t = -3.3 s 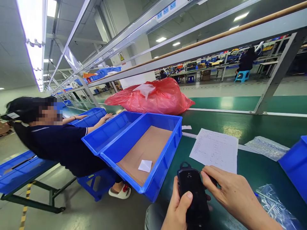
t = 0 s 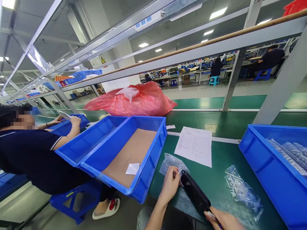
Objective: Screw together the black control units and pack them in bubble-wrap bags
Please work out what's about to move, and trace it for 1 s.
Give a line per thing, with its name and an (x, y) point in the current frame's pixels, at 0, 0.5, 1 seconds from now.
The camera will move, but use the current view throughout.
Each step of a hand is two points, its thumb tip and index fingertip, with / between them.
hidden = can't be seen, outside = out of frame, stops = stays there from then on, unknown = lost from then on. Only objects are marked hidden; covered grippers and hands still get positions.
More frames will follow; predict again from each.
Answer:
black control unit with cable: (195, 192) (191, 179) (212, 185)
clear bubble-wrap bag: (173, 166) (190, 164) (210, 181)
left hand: (177, 173)/(179, 177) (183, 176)/(187, 181) (209, 192)/(217, 200)

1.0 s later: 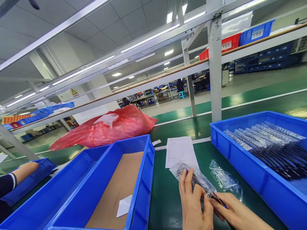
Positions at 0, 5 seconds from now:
small folded white paper note: (125, 206) (179, 167)
left hand: (202, 193)/(210, 198) (175, 168)/(175, 172)
right hand: (205, 196)/(217, 215) (182, 162)/(188, 171)

